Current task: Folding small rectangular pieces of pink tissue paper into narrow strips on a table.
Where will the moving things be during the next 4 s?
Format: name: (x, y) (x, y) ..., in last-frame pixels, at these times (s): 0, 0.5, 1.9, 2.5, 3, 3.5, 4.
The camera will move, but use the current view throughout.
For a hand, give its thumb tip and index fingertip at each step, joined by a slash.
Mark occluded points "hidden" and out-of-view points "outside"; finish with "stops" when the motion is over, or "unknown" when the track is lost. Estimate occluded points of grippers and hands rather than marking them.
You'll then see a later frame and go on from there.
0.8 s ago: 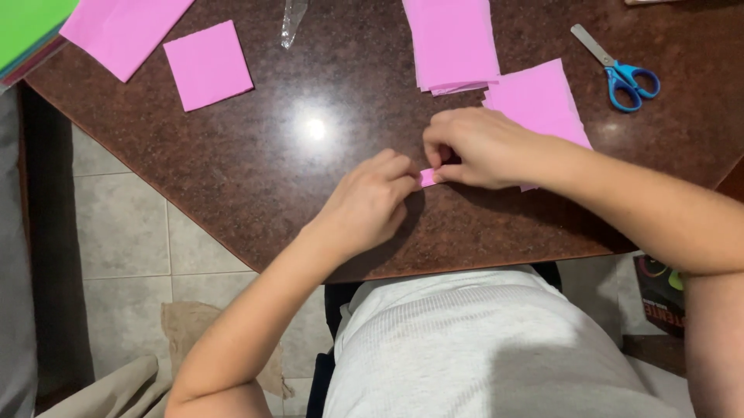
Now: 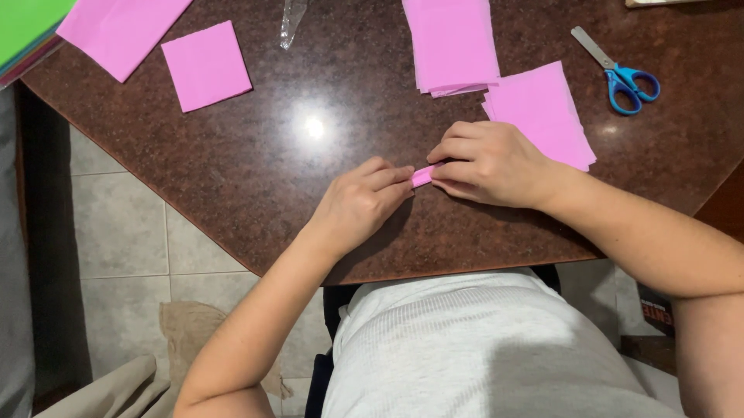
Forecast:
folded pink tissue paper strip: (422, 176) (411, 180) (417, 184) (415, 172) (411, 183) (406, 186) (406, 194)
left hand: (409, 187)/(409, 188) (399, 197)/(391, 197) (399, 189)/(410, 180) (414, 178)/(409, 169) (411, 192)/(405, 175) (403, 188)/(403, 181) (411, 198)/(407, 187)
right hand: (431, 173)/(437, 174) (428, 179)/(433, 176) (422, 181)/(424, 169) (414, 180)/(416, 168) (410, 180)/(410, 170) (409, 185)/(407, 167) (414, 191)/(411, 188)

